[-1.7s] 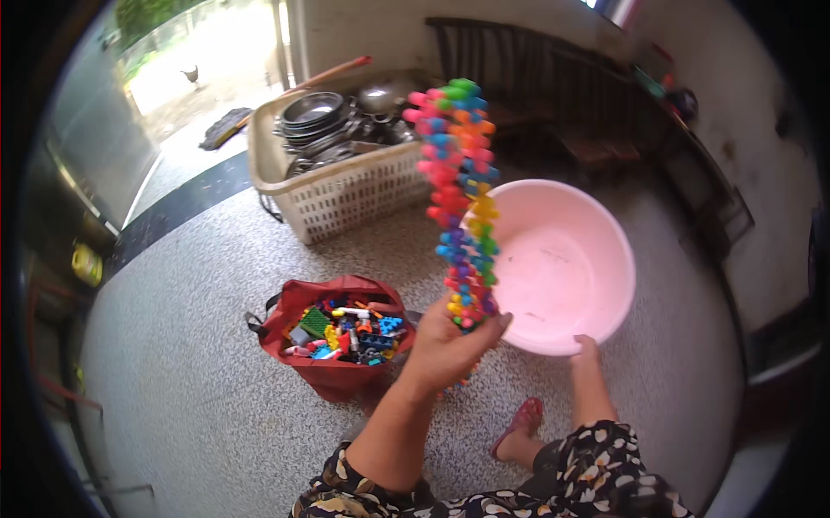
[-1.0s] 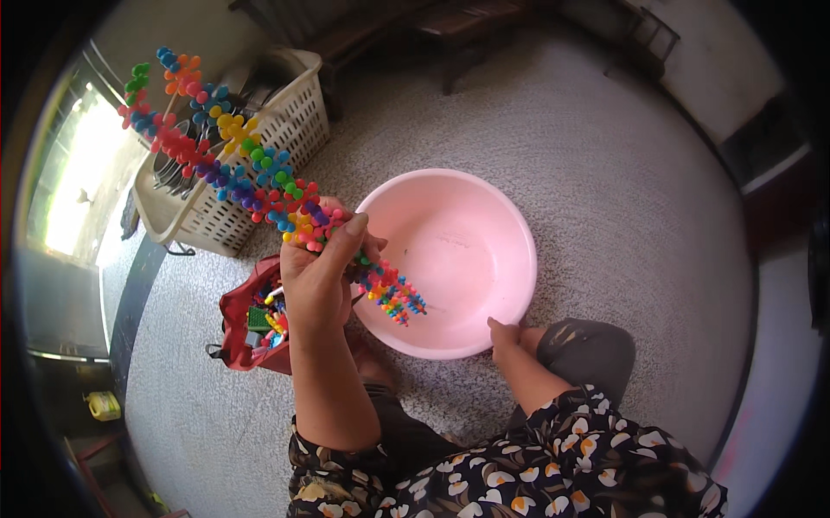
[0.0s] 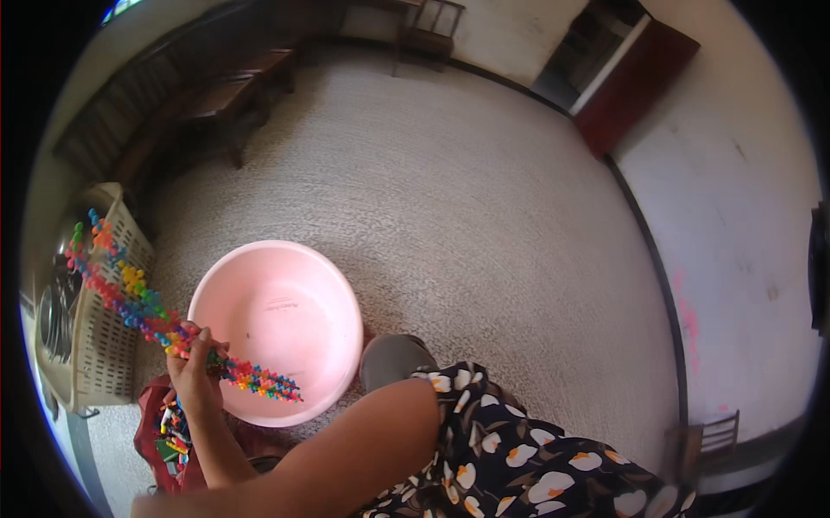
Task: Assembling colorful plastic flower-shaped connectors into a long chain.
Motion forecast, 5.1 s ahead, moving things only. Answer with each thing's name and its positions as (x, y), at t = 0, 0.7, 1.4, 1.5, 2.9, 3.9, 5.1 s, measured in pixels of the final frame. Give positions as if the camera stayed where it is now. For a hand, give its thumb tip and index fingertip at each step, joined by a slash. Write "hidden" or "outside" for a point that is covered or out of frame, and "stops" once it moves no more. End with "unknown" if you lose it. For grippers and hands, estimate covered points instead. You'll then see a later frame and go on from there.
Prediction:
multicolored flower connector chain: (162, 333) (200, 318) (210, 325) (197, 328) (191, 356) (195, 350) (198, 352)
blue-tipped multicolored flower connector chain: (171, 324) (222, 299) (231, 321) (229, 329) (212, 297) stops
green flower connector: (77, 236) (160, 235) (194, 279) (183, 294) (187, 306) hidden hidden
left hand: (198, 337)/(192, 333) (248, 342)/(254, 344) (167, 344)/(169, 291) (174, 339)/(175, 296) (175, 345)/(175, 327) (192, 342)/(187, 325) (198, 336)/(185, 313)

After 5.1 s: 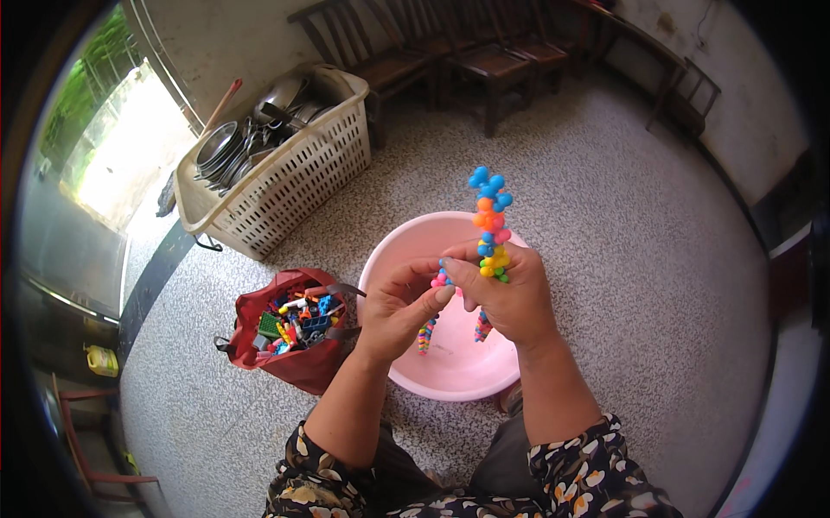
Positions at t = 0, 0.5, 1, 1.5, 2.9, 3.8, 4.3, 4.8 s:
multicolored flower connector chain: (434, 304) (438, 296) (432, 312) (429, 313) (429, 308) (433, 306) (421, 303) (379, 297)
blue-tipped multicolored flower connector chain: (493, 269) (489, 272) (507, 262) (488, 270) (487, 268) (495, 265) (510, 258) (553, 243)
blue flower connector: hidden (455, 261) (458, 249) hidden hidden hidden (441, 317) (441, 317)
red flower connector: hidden hidden hidden hidden (439, 266) (449, 266) (469, 243) (513, 230)
left hand: (445, 290)/(440, 257) (447, 287)/(451, 269) (430, 281)/(441, 263) (434, 283)/(433, 265) (429, 282)/(430, 269) (439, 284)/(449, 269) (419, 277)/(426, 260) (355, 256)/(369, 246)
right hand: (451, 268)/(450, 262) (449, 272)/(451, 263) (464, 248)/(456, 237) (445, 272)/(439, 265) (453, 255)/(447, 237) (459, 260)/(450, 256) (479, 238)/(469, 236) (521, 223)/(517, 223)

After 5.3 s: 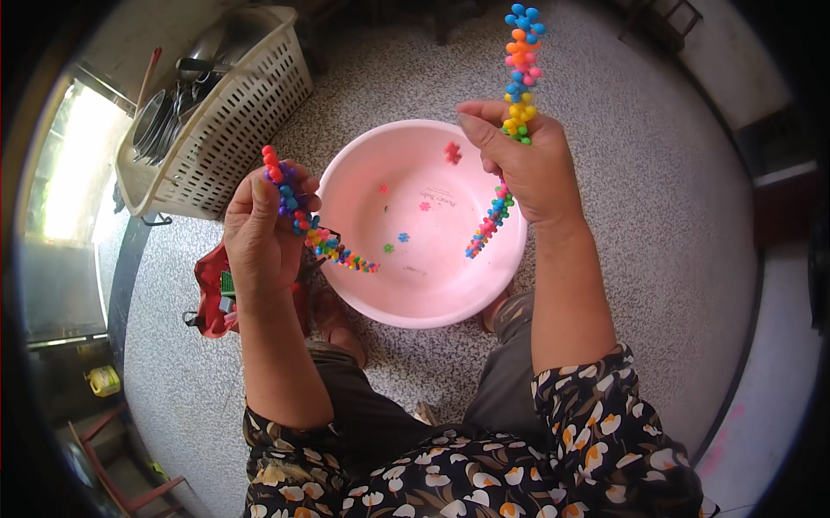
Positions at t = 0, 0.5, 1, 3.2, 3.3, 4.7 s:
multicolored flower connector chain: (306, 225) (362, 229) (363, 229) (375, 232) (374, 232) (381, 229)
blue-tipped multicolored flower connector chain: (516, 136) (438, 169) (434, 155) (440, 159) (441, 159) (452, 160)
left hand: (254, 182)/(285, 167) (346, 186)/(370, 183) (341, 199)/(362, 190) (370, 199)/(375, 180) (376, 202)/(380, 181) (389, 211)/(389, 184)
right hand: (468, 121)/(467, 120) (384, 190)/(380, 172) (374, 181)/(374, 171) (385, 185)/(383, 174) (386, 181)/(386, 173) (397, 179)/(397, 175)

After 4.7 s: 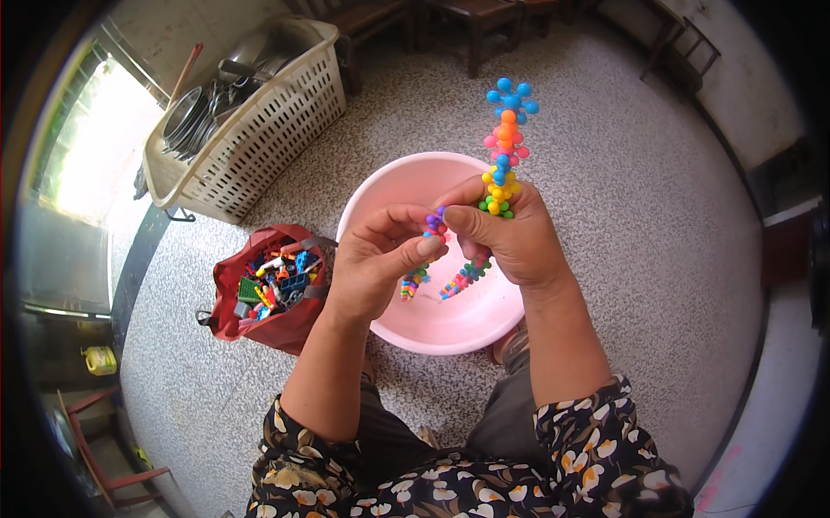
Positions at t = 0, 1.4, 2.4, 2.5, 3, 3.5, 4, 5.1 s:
yellow flower connector: hidden hidden (440, 232) (442, 232) (427, 218) (434, 231) (442, 217) (454, 262)
left hand: (433, 244)/(433, 219) (430, 244)/(437, 220) (416, 234)/(433, 219) (429, 249)/(439, 223) (414, 243)/(427, 205) (402, 232)/(419, 228) (421, 247)/(440, 219) (408, 228)/(435, 218)
right hand: (447, 217)/(445, 213) (456, 202)/(445, 208) (451, 218)/(446, 213) (456, 213)/(451, 212) (478, 181)/(461, 185) (438, 233)/(428, 220) (458, 207)/(451, 211) (453, 223)/(450, 215)

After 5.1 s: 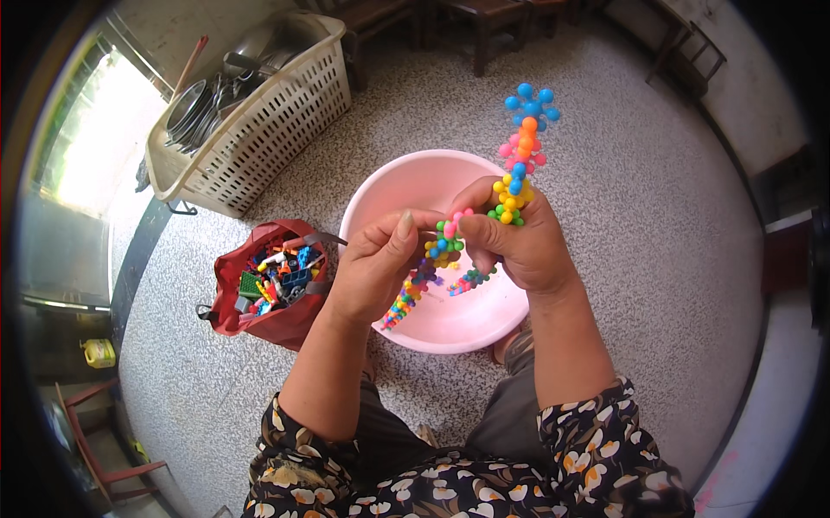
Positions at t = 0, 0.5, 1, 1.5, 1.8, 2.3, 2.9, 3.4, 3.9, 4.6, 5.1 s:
left hand: (414, 226)/(442, 216) (436, 247)/(448, 209) (404, 238)/(430, 232) (433, 251)/(449, 231) (422, 244)/(439, 216) (402, 232)/(435, 229) (440, 261)/(453, 228) (421, 246)/(440, 217) (425, 242)/(446, 225) (422, 244)/(441, 213) (419, 240)/(442, 232)
right hand: (461, 221)/(458, 213) (476, 194)/(461, 202) (480, 204)/(453, 188) (471, 205)/(469, 214) (481, 189)/(470, 201) (468, 208)/(456, 202) (481, 202)/(470, 208) (496, 186)/(474, 170) (473, 207)/(467, 212) (501, 178)/(492, 198) (485, 196)/(467, 193)

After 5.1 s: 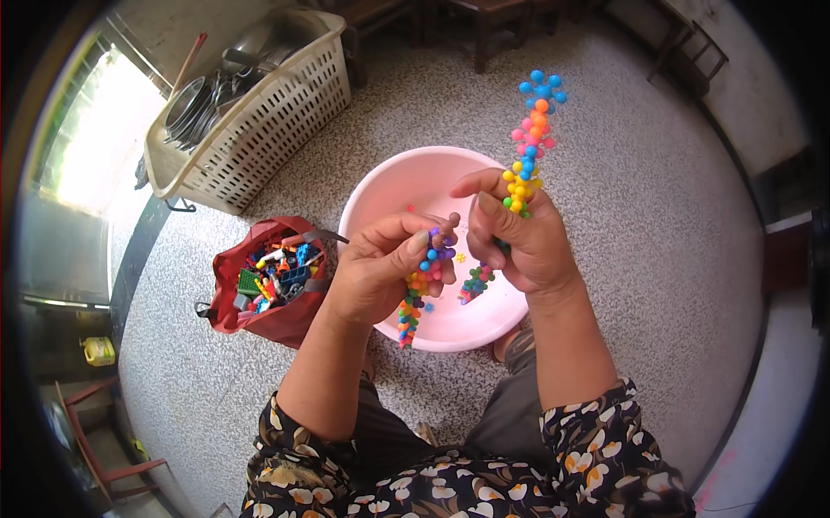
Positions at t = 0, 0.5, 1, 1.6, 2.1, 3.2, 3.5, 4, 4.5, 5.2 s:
multicolored flower connector chain: (420, 280) (430, 270) (428, 259) (414, 265) (416, 269) (404, 248) (413, 245) (413, 247) (418, 247) (410, 245)
blue-tipped multicolored flower connector chain: (516, 203) (519, 205) (515, 206) (514, 211) (509, 216) (514, 221) (516, 206) stops
left hand: (419, 238)/(443, 230) (445, 255)/(456, 226) (432, 238)/(448, 217) (416, 231)/(432, 222) (417, 237)/(439, 231) (435, 248)/(435, 237) (443, 240)/(440, 232) stops
right hand: (486, 193)/(468, 190) (480, 197)/(476, 207) (488, 183)/(472, 203) (467, 200)/(463, 211) (462, 210)/(457, 215) (464, 234)/(457, 215) (476, 214)/(467, 205) (478, 214)/(472, 204) (485, 212)/(478, 203) (477, 216)/(470, 208)

